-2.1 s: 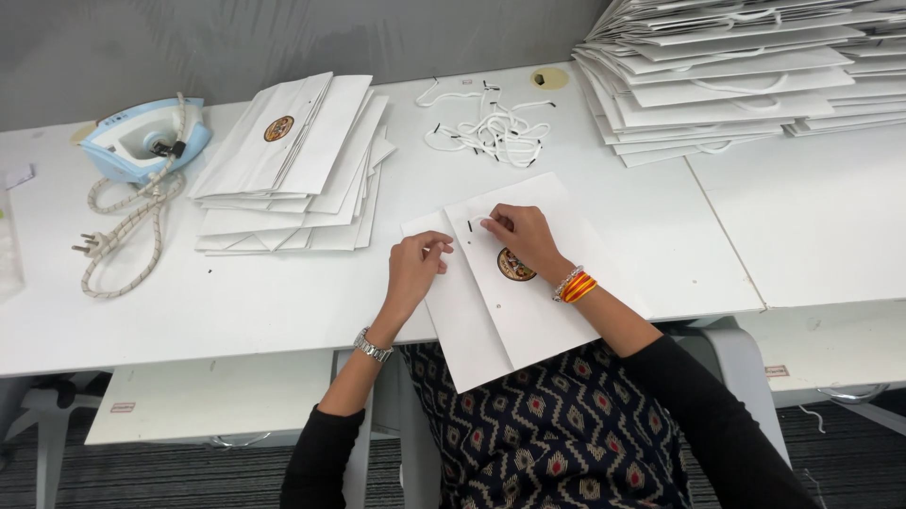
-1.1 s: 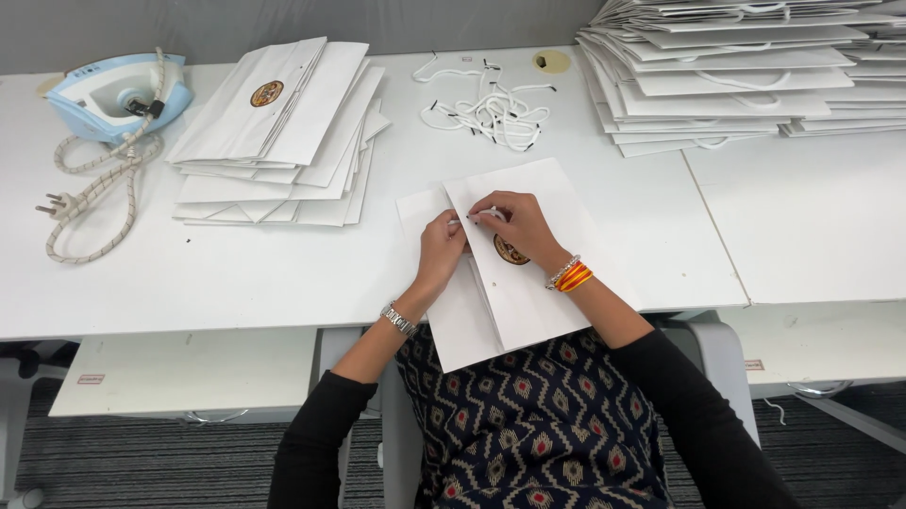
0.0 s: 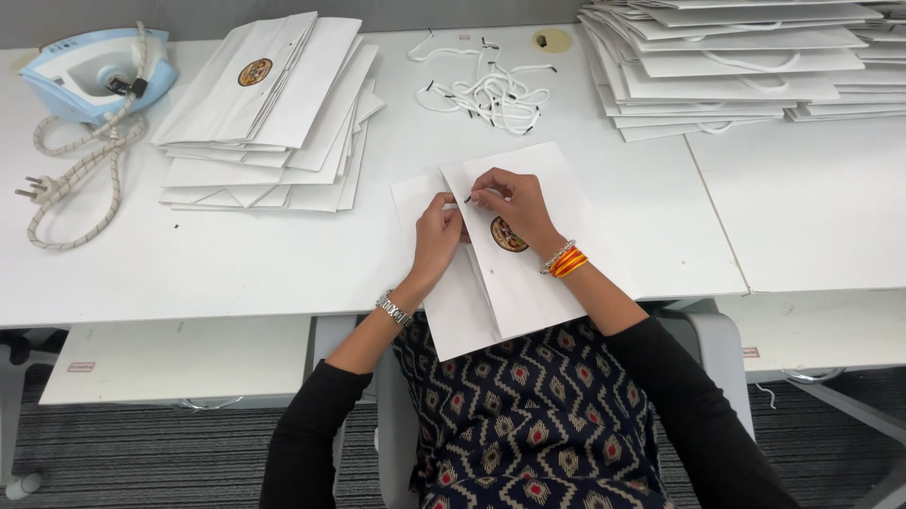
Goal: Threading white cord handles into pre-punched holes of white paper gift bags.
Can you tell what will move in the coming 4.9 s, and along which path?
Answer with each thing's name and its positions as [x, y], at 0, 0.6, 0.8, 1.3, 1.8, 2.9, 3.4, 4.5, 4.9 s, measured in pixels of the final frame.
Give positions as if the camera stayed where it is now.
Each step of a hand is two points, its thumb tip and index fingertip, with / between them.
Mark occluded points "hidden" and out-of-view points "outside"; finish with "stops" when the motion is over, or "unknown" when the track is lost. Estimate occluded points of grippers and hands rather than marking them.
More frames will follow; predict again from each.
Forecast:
white paper bag with round logo: [503, 252] [504, 253] [504, 250] [504, 252] [504, 253] [523, 260] [519, 255] stops
white cord with black tips: [488, 195] [486, 203] [484, 202] [478, 194] [490, 186] [568, 240] [533, 230] stops
left hand: [458, 209]/[465, 201] [458, 210]/[463, 210] [459, 208]/[460, 215] [458, 200]/[466, 215] [455, 218]/[467, 222] [485, 252]/[478, 242] [488, 287]/[481, 272] [486, 286]/[492, 274] [486, 289]/[490, 276]
right hand: [475, 193]/[475, 193] [471, 207]/[469, 203] [473, 207]/[467, 201] [482, 190]/[482, 187] [496, 178]/[497, 176] [658, 198]/[662, 197] [510, 265]/[500, 255] [504, 278]/[502, 271] [497, 279]/[499, 274]

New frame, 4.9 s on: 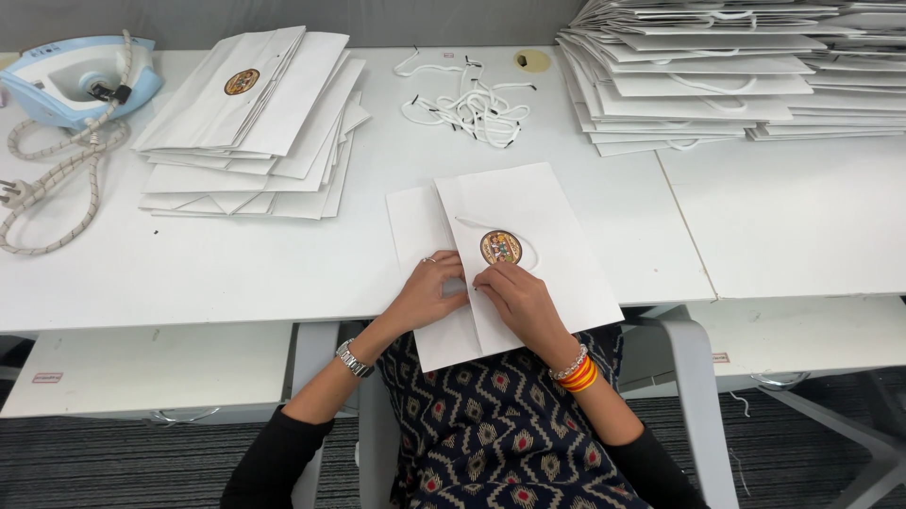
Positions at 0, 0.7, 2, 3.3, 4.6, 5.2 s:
white paper bag with round logo: [501, 263] [502, 262] [498, 265] [501, 261] [466, 276] [462, 274]
white cord with black tips: [518, 238] [519, 237] [525, 240] [549, 252] [393, 275] [383, 275]
left hand: [469, 298]/[474, 286] [470, 296]/[470, 289] [470, 290]/[448, 299] [490, 250]/[475, 237] [463, 254]/[451, 215] [476, 266]/[476, 220]
right hand: [481, 288]/[482, 284] [484, 283]/[485, 280] [507, 276]/[509, 272] [573, 252]/[566, 251] [539, 289]/[525, 272] [529, 313]/[524, 321]

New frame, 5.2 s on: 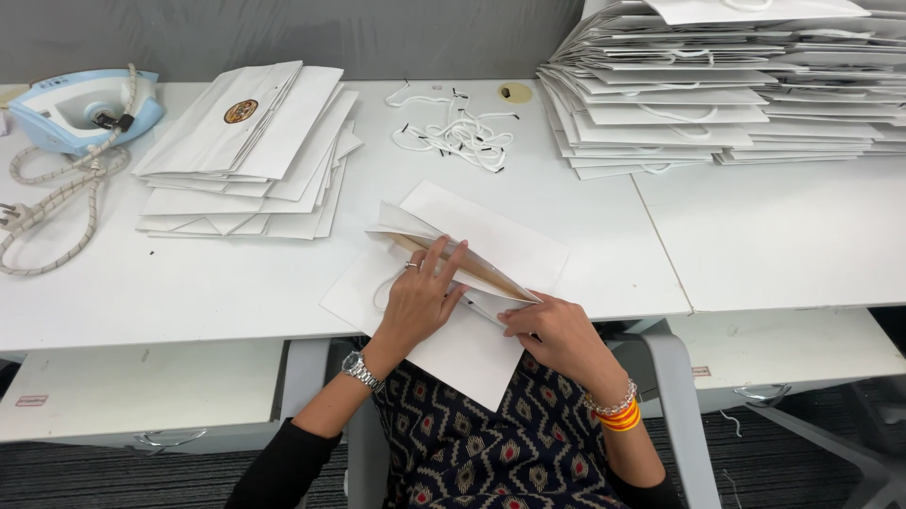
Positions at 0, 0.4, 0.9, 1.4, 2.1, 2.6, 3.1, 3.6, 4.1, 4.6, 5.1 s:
white paper bag with round logo: [453, 293] [449, 294] [445, 297] [445, 295] [452, 298] [442, 297] [443, 299] [442, 308] stops
white cord with black tips: [377, 294] [372, 302] [365, 308] [357, 302] [348, 279] stops
white cord with black tips: hidden hidden hidden hidden [487, 165] [481, 131] [544, 65] [471, 247] [477, 246] [486, 237] [511, 218]
left hand: [466, 285]/[466, 241] [459, 284]/[450, 267] [426, 290]/[438, 272] [436, 289]/[432, 269] [431, 280]/[416, 249] [431, 275]/[401, 249] [433, 272]/[394, 243] [398, 263]/[394, 253] [405, 268]/[405, 265] [409, 265]/[408, 273] [449, 293]/[431, 271]
right hand: [518, 330]/[513, 338] [523, 318]/[509, 316] [497, 310]/[490, 288] [480, 332]/[479, 287] [491, 167]/[487, 167] [492, 120]/[490, 120] outside [416, 244]/[398, 242] [408, 256]/[404, 252] [419, 245]/[417, 241] [467, 216]/[468, 211]

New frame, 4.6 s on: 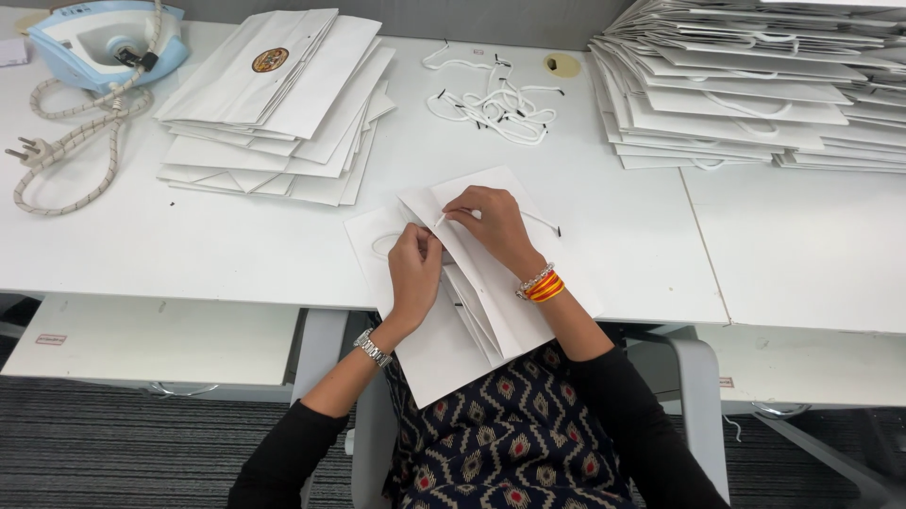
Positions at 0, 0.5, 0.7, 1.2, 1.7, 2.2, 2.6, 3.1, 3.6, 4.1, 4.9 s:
white paper bag with round logo: [462, 283] [466, 282] [472, 281] [480, 279] [485, 278] stops
white cord with black tips: [374, 246] [374, 247] [372, 246] [380, 239] [386, 238] stops
white cord with black tips: [521, 213] [547, 195] [552, 176] [577, 208] [505, 242] [508, 238] [508, 238] [510, 240] [512, 242] [513, 242] [512, 252]
left hand: [435, 236]/[433, 243] [476, 269]/[460, 244] [474, 272]/[464, 246] [470, 283]/[477, 269] [479, 294]/[482, 268] [478, 296]/[482, 274] [479, 295]/[483, 274] [478, 301]/[485, 283] [487, 302]/[490, 283] stops
right hand: [448, 215]/[447, 210] [501, 188]/[502, 183] [562, 173]/[567, 169] [706, 200]/[707, 199] [508, 284]/[496, 273] [497, 280]/[489, 277] [497, 285]/[489, 283] [488, 294]/[481, 290] [500, 291]/[497, 286] [508, 296]/[502, 277] [522, 326]/[521, 311]

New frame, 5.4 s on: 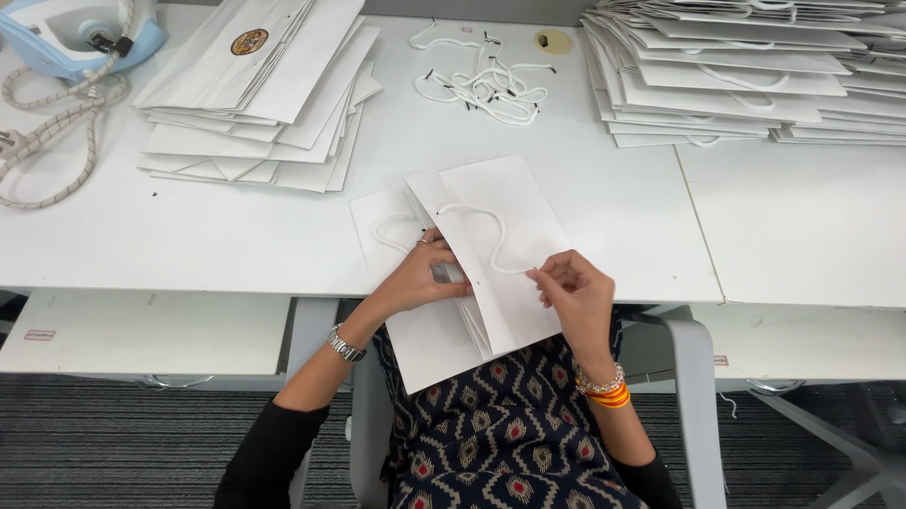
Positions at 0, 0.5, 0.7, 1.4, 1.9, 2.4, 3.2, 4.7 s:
white paper bag with round logo: [476, 269] [476, 271] [478, 271] [479, 271] [477, 270] [477, 271] [470, 272] outside
white cord with black tips: [375, 228] [376, 231] [376, 230] [378, 230] [376, 231] [382, 230] [402, 235] hidden
white cord with black tips: [501, 235] [502, 227] [502, 226] [503, 228] [502, 226] [521, 233] [550, 237] outside
left hand: [472, 295]/[476, 277] [473, 296]/[476, 278] [474, 295]/[477, 276] [464, 299]/[467, 288] [463, 294]/[446, 294] [475, 277]/[442, 281] [463, 263]/[461, 277] [477, 270]/[472, 226]
right hand: [531, 274]/[537, 270] [516, 277]/[511, 270] [496, 282]/[489, 277] [477, 293]/[472, 280] [486, 286]/[485, 279] [531, 259]/[530, 258] [558, 252]/[560, 253] outside

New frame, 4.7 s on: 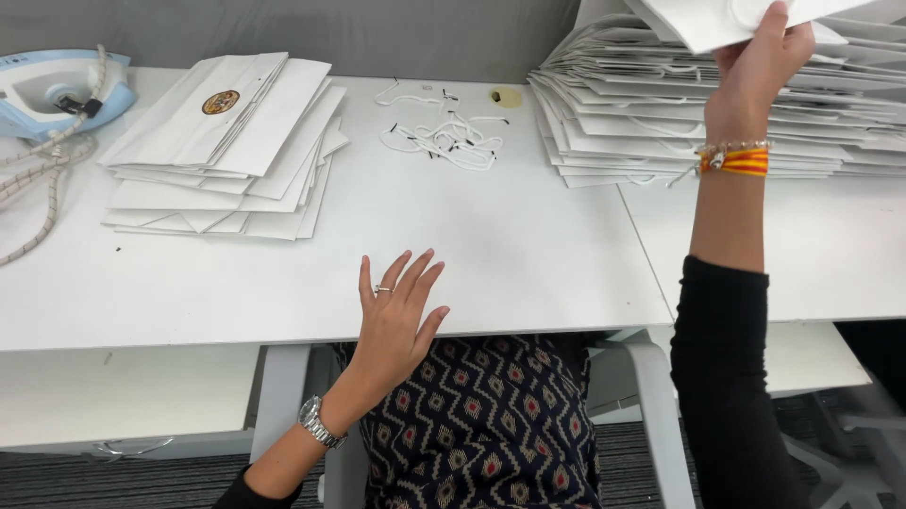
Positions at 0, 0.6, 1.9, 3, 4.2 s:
white cord with black tips: [747, 17] [721, 36] stops
white paper bag with round logo: [219, 112] [219, 112] [248, 103] [466, 288] [473, 283]
white cord with black tips: hidden hidden [455, 158] [501, 95] [536, 272]
left hand: [445, 307]/[438, 266] [410, 272]/[397, 235] [146, 115]/[148, 111] [377, 244]/[390, 242] [418, 263]/[420, 258]
right hand: [782, 4]/[779, 5] [706, 59]/[729, 57] [465, 176]/[454, 161] [512, 72]/[510, 73] [446, 242]/[444, 239]

